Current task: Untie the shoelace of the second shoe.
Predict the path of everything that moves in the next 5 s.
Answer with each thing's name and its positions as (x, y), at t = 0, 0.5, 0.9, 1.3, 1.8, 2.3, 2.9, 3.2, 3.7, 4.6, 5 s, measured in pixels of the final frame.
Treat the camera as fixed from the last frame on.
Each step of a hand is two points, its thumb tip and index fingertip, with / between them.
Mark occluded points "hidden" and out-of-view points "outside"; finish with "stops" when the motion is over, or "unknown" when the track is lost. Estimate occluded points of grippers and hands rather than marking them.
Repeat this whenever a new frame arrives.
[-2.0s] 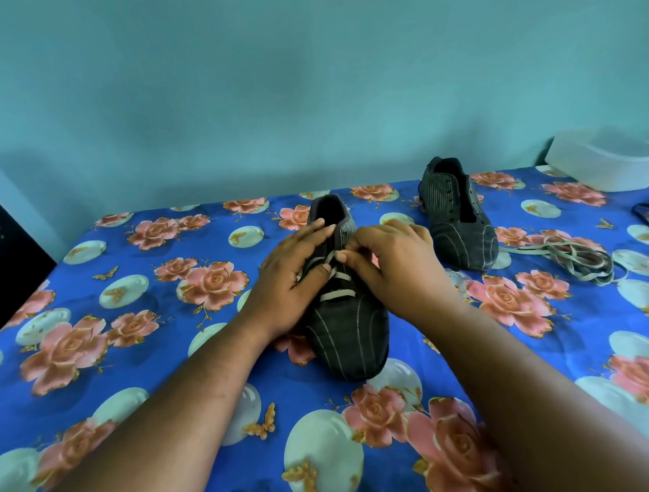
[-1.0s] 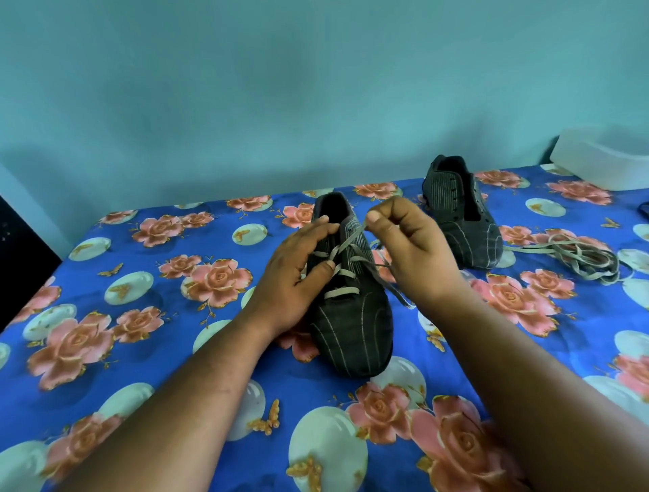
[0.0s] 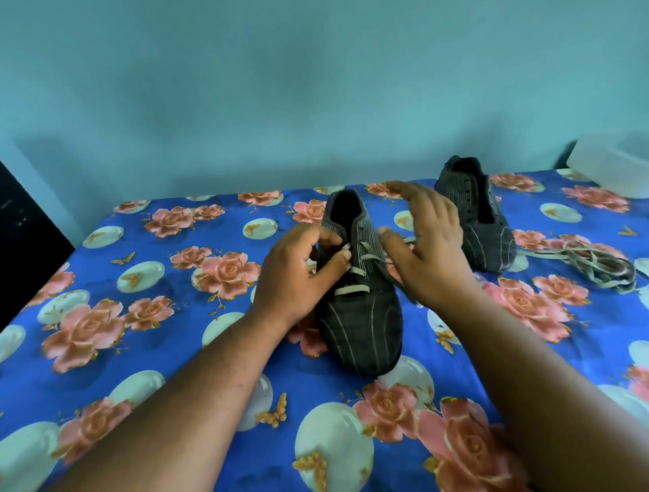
grey flat shoelace: (363, 265) (348, 266) (347, 266) (347, 265) (338, 260) (338, 263) (346, 264) (338, 263) (346, 264) (352, 273) (350, 273)
left hand: (345, 251)/(337, 242) (328, 249)/(319, 260) (338, 242)/(329, 251) (338, 235)/(331, 240) (300, 225)/(296, 225) (302, 244)/(296, 256) (328, 240)/(322, 245) (302, 239)/(294, 248) (325, 240)/(317, 248) (347, 245)/(330, 262) (339, 249)/(324, 261)
right hand: (386, 230)/(390, 190) (354, 257)/(343, 223) (356, 256)/(351, 216) (358, 255)/(354, 217) (354, 254)/(353, 215) (352, 257)/(351, 216) (350, 257)/(350, 216) (351, 260)/(351, 217) (349, 269)/(349, 218) (361, 275)/(371, 229) (360, 273)/(372, 233)

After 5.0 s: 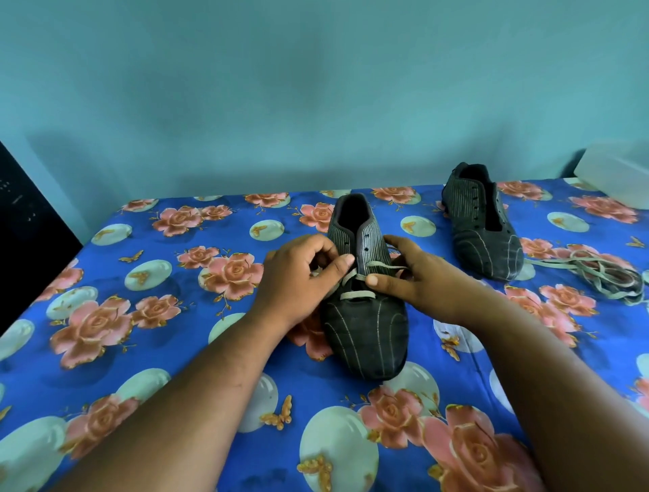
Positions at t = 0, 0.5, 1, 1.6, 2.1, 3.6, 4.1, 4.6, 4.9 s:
black pinstriped shoe: (363, 294) (360, 283) (364, 272) stops
grey flat shoelace: (357, 277) (359, 269) (361, 260) (357, 259) (355, 259) (372, 250) (365, 249) (360, 257) (381, 246)
left hand: (347, 253)/(331, 264) (334, 241)/(325, 271) (338, 244)/(334, 235) (363, 273)/(343, 225) stops
right hand: (368, 277)/(379, 238) (373, 259)/(404, 284) (379, 246)/(394, 232) (366, 263)/(369, 270) (361, 261)/(364, 265) (401, 226)/(409, 233) (365, 259)/(370, 231) (364, 252)/(363, 247) (417, 206)/(414, 214)

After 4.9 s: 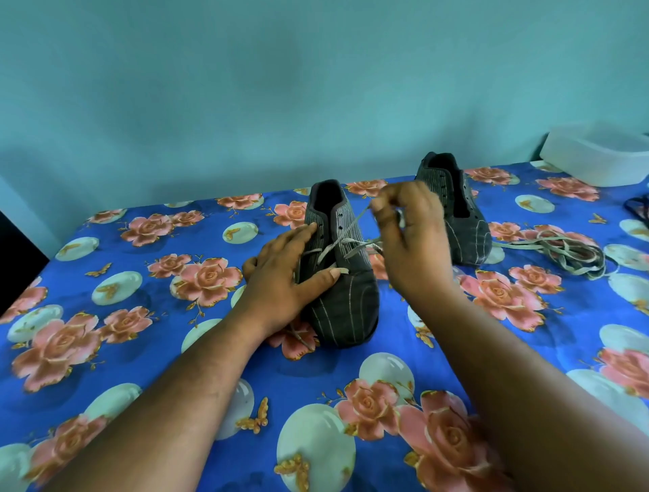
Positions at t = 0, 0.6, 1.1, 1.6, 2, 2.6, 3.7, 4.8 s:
grey flat shoelace: (349, 240) (330, 252) (336, 249) (351, 242) (330, 253) (342, 246) (343, 246) (334, 256)
left hand: (335, 267)/(316, 221) (336, 269)/(317, 222) (335, 267)/(315, 222) (336, 268)/(315, 222) (333, 267)/(315, 222) (336, 268)/(317, 220) (335, 268)/(316, 223) (308, 247)/(307, 259)
right hand: (380, 198)/(378, 207) (339, 240)/(344, 240) (332, 247)/(344, 226) (387, 202)/(393, 198) (323, 255)/(342, 250) (344, 221)/(348, 238) (355, 223)/(353, 243) (331, 263)/(343, 213)

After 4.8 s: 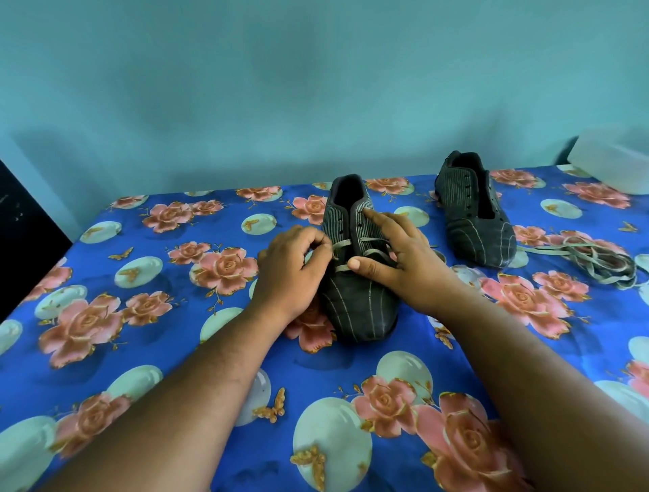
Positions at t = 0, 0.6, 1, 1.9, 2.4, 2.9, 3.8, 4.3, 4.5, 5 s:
grey flat shoelace: (355, 252) (356, 250) (347, 253) (356, 250) (345, 248) (338, 248) (353, 249) (342, 262) (346, 263) (339, 264)
left hand: (330, 241)/(327, 252) (333, 237)/(330, 237) (312, 247)/(301, 264) (339, 237)/(332, 241) (315, 227)/(306, 210) (289, 232)/(284, 236) (337, 239)/(329, 247) (295, 239)/(280, 227) (329, 243)/(324, 219) (362, 285)/(328, 210)
right hand: (354, 257)/(365, 208) (351, 266)/(369, 208) (353, 265)/(368, 208) (350, 265)/(366, 210) (349, 266)/(366, 209) (348, 264)/(365, 210) (353, 266)/(367, 209) (350, 265)/(363, 213) (350, 254)/(356, 248) (345, 260)/(340, 262)

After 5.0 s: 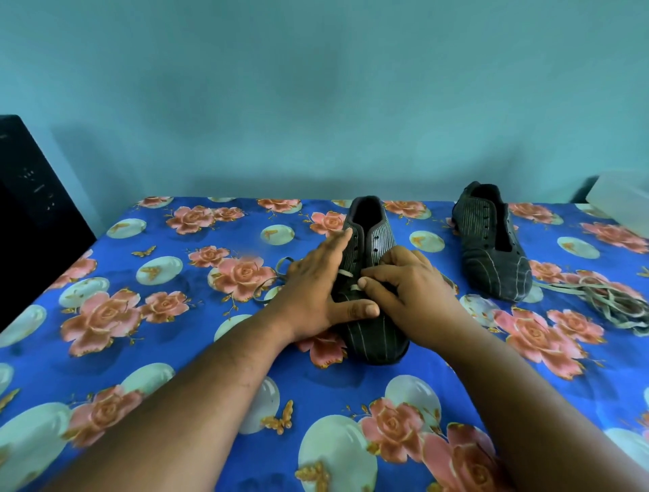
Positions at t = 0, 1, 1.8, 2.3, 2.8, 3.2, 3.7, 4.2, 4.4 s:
grey flat shoelace: (355, 282) (366, 280) (377, 275) (387, 277) (384, 283) (387, 278) (390, 280) (407, 275) (392, 284)
left hand: (379, 305)/(348, 228) (380, 302)/(364, 234) stops
right hand: (362, 278)/(356, 280) (359, 265)/(376, 282) (384, 252)/(384, 270) (395, 241)/(407, 271) (394, 239)/(392, 236) (386, 248)/(389, 260) (394, 246)/(404, 230) (475, 212)/(472, 223) (396, 245)/(411, 220)

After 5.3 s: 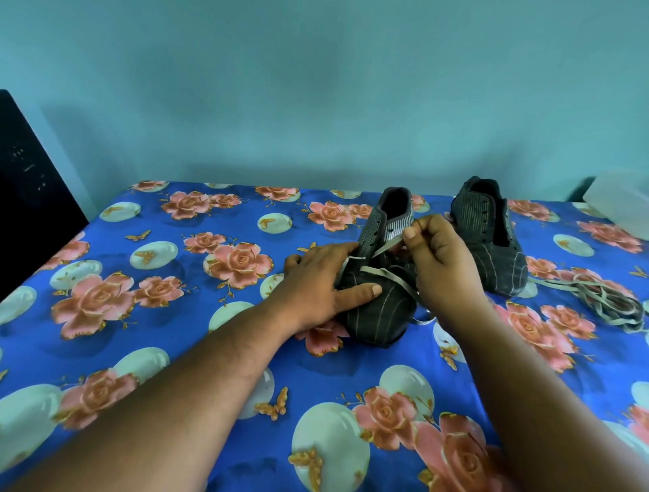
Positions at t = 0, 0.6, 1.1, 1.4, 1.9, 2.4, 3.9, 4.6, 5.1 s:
grey flat shoelace: (389, 267) (400, 273) (398, 261) (403, 261) (393, 261) (391, 261) (380, 264) (388, 265) (367, 260)
left hand: (378, 286)/(360, 246) (380, 284)/(365, 236) (382, 282)/(374, 267) (380, 266)/(371, 272) (385, 271)/(376, 272) (373, 255)/(378, 265) (360, 244)/(354, 266) (367, 255)/(363, 255) (309, 217)/(302, 211)
right hand: (407, 230)/(407, 243) (402, 244)/(416, 240) (404, 238)/(407, 252) (421, 224)/(416, 239) (389, 281)/(390, 227) (388, 287)/(390, 228) stops

